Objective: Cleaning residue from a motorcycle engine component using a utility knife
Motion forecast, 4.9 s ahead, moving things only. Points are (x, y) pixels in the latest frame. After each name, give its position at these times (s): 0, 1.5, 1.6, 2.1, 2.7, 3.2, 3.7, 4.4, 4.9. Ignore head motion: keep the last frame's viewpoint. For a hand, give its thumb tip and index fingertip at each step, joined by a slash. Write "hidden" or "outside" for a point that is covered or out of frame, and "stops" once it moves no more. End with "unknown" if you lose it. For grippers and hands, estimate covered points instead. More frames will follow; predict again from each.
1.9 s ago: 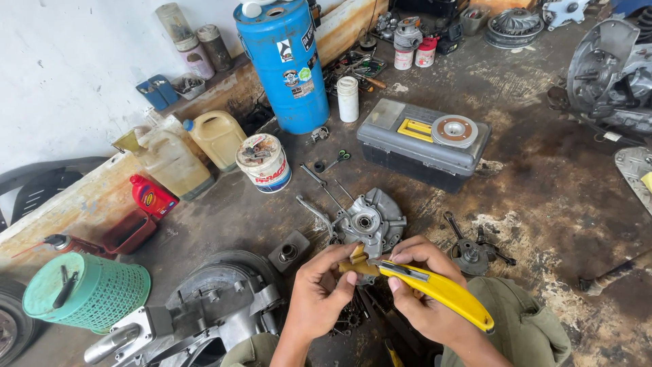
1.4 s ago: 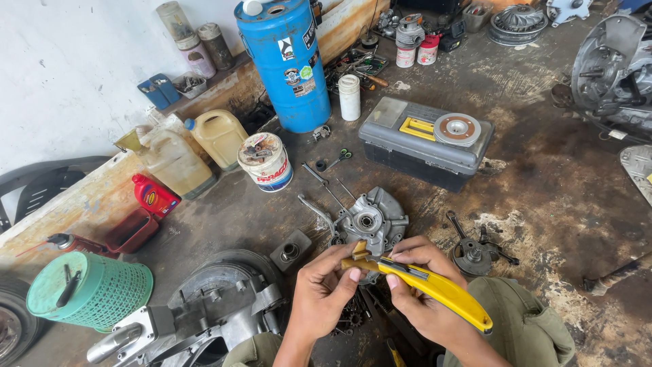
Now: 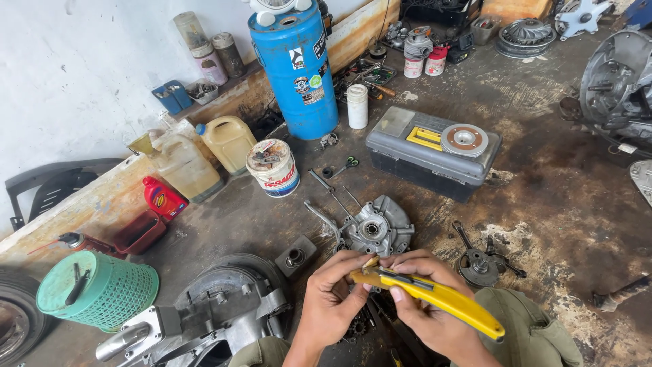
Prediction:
yellow utility knife: (444, 299) (449, 302) (451, 290) (457, 297) (447, 320) (440, 317) (452, 278) (444, 265) (440, 258)
left hand: (369, 287)/(375, 261) (366, 296)/(376, 264) (370, 294)/(376, 261) (362, 285)/(359, 252) (358, 289)/(354, 260) (360, 288)/(362, 257) (361, 289)/(369, 260) stops
right hand: (393, 292)/(398, 272) (393, 296)/(400, 274) (402, 293)/(402, 270) (414, 288)/(418, 264) (393, 304)/(402, 283) (389, 304)/(395, 281) (406, 281)/(404, 263) (401, 278)/(396, 262) (404, 273)/(397, 258)

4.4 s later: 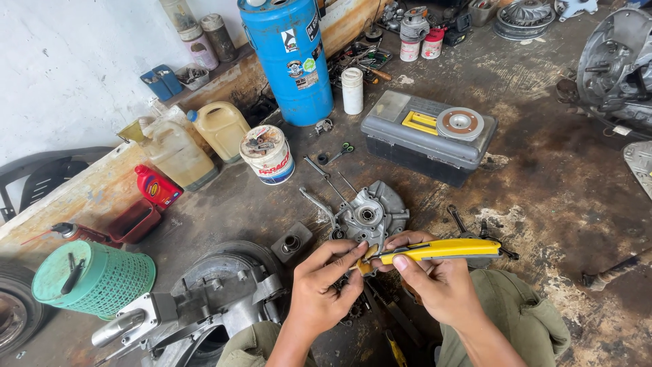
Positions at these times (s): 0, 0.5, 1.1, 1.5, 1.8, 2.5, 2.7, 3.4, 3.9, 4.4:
yellow utility knife: (440, 250) (436, 243) (438, 282) (446, 264) (452, 256) (433, 235) (426, 235) (439, 137) (441, 175) (422, 276)
small tan engine component: (366, 261) (366, 260) (366, 254) (368, 253) (362, 256) (338, 245) (343, 246) (307, 219) (319, 238) (322, 284)
left hand: (357, 275)/(365, 246) (359, 273)/(365, 245) (357, 267)/(362, 241) (360, 268)/(366, 242) (355, 269)/(360, 241) (341, 255)/(342, 240) (347, 267)/(352, 240) (316, 233)/(318, 223) (326, 254)/(330, 225) (339, 298)/(322, 262)
right hand: (397, 264)/(392, 248) (400, 258)/(392, 243) (388, 275)/(391, 255) (400, 268)/(398, 250) (409, 259)/(401, 247) (409, 246)/(388, 246) (403, 244)/(384, 248) (392, 169)/(380, 161) (392, 194)/(379, 181) (377, 284)/(370, 266)

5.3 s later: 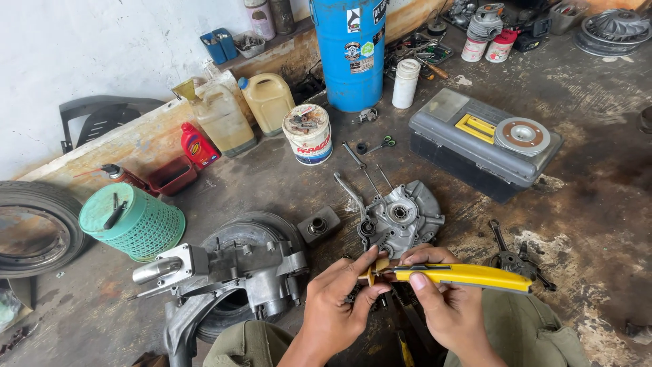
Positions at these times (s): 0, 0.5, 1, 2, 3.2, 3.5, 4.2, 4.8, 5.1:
yellow utility knife: (461, 275) (459, 271) (460, 277) (468, 284) (450, 252) (447, 255) (463, 304) (451, 301) (447, 294)
small tan engine component: (375, 270) (378, 276) (375, 274) (378, 276) (355, 274) (367, 284) (363, 300) stops
left hand: (385, 288)/(375, 250) (385, 292)/(382, 257) (385, 290)/(378, 254) (387, 291)/(380, 254) (368, 293)/(370, 258) (379, 305)/(373, 272) (381, 334)/(370, 290) (377, 325)/(365, 282) (376, 324)/(365, 285)
right hand: (414, 278)/(411, 264) (418, 278)/(411, 263) (415, 282)/(411, 263) (421, 289)/(413, 271) (428, 269)/(411, 263) (420, 273)/(410, 278) (410, 312)/(404, 292) (400, 307)/(395, 288) (402, 304)/(394, 286)

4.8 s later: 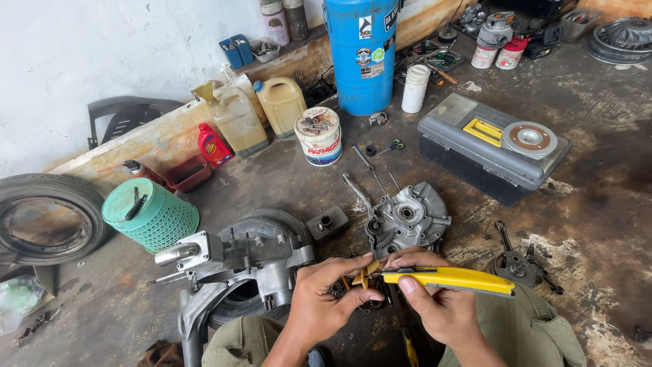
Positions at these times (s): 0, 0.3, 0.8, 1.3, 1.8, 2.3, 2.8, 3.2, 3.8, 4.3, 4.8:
yellow utility knife: (448, 277) (446, 273) (443, 257) (467, 261) (467, 279) (459, 280) (469, 270) (469, 282) (460, 280) (456, 278) (571, 234)
small tan engine component: (367, 273) (366, 274) (371, 273) (363, 271) (351, 279) (357, 279) (350, 262) (357, 257) (358, 254) (341, 246) (376, 260)
left hand: (380, 297)/(370, 260) (379, 297)/(370, 262) (380, 295)/(375, 259) (379, 290)/(372, 255) (365, 300)/(357, 267) (371, 301)/(357, 272) (364, 274)/(365, 252) (372, 266)/(370, 248) (368, 271)/(379, 241) (366, 246)/(362, 253) (389, 267)/(393, 261)
right hand: (402, 283)/(398, 266) (404, 281)/(397, 265) (414, 274)/(402, 261) (429, 271)/(419, 257) (427, 304)/(420, 291) (411, 287)/(407, 273) (425, 272)/(418, 257) (428, 277)/(428, 254) (417, 273)/(426, 251) (412, 275)/(415, 253) (529, 219)/(530, 194)

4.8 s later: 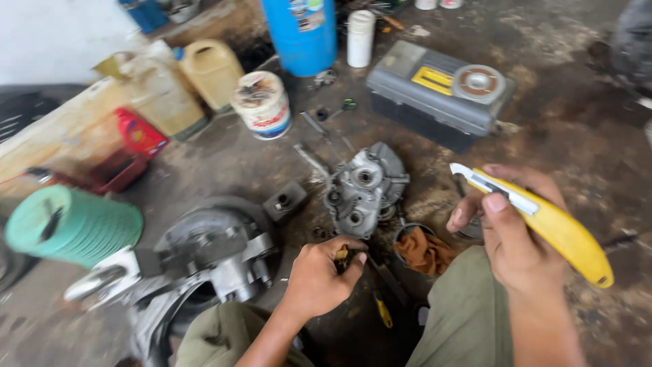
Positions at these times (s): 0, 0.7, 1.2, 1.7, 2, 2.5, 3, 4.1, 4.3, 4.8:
yellow utility knife: (540, 216) (424, 235) (436, 241) (439, 241) (425, 260) (443, 232) (510, 221) (397, 235) (394, 249) (375, 265)
small tan engine component: (342, 256) (375, 245) hidden hidden hidden hidden (356, 235) (348, 242) (349, 237) (350, 236)
orange rag: (423, 251) (414, 226) (404, 233) (414, 240) (410, 252) (431, 255) (421, 239) stops
left hand: (357, 261)/(361, 254) (360, 212)/(392, 234) (395, 234)/(404, 244) (407, 237)/(416, 266) (408, 260)/(409, 277) (410, 232)/(409, 231) (365, 247)/(369, 225) (331, 237)/(350, 227) (333, 235)/(349, 225) (348, 246)/(352, 227)
right hand: (496, 202)/(497, 174) (426, 236)/(414, 224) (419, 237)/(420, 216) (424, 230)/(424, 219) (415, 261)/(422, 234) (434, 229)/(439, 214) (463, 214)/(450, 185) (397, 269)/(394, 242) (392, 268)/(406, 231) (370, 278)/(383, 258)

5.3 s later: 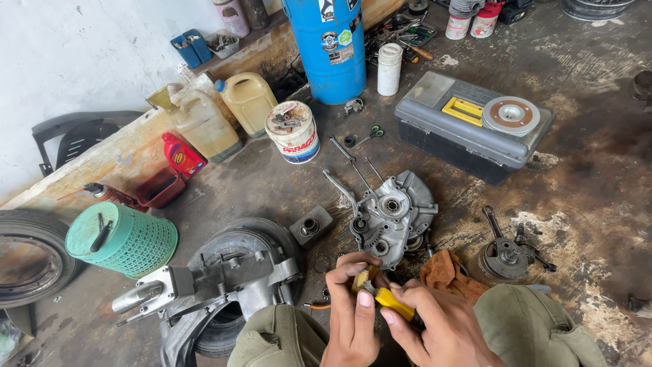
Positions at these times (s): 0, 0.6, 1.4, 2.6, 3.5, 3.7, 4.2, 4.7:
yellow utility knife: (395, 304) (397, 297) (389, 292) (374, 289) (369, 290) stops
small tan engine component: (364, 277) (363, 278) (351, 268) (346, 265) stops
left hand: (368, 291)/(364, 266) (368, 288)/(360, 269) (339, 267)/(350, 261) (335, 269)/(352, 258) (329, 269)/(347, 260) stops
right hand: (389, 318)/(401, 299) (393, 304)/(390, 286) (377, 296)/(385, 276) (360, 293)/(375, 284) (353, 294)/(372, 289) stops

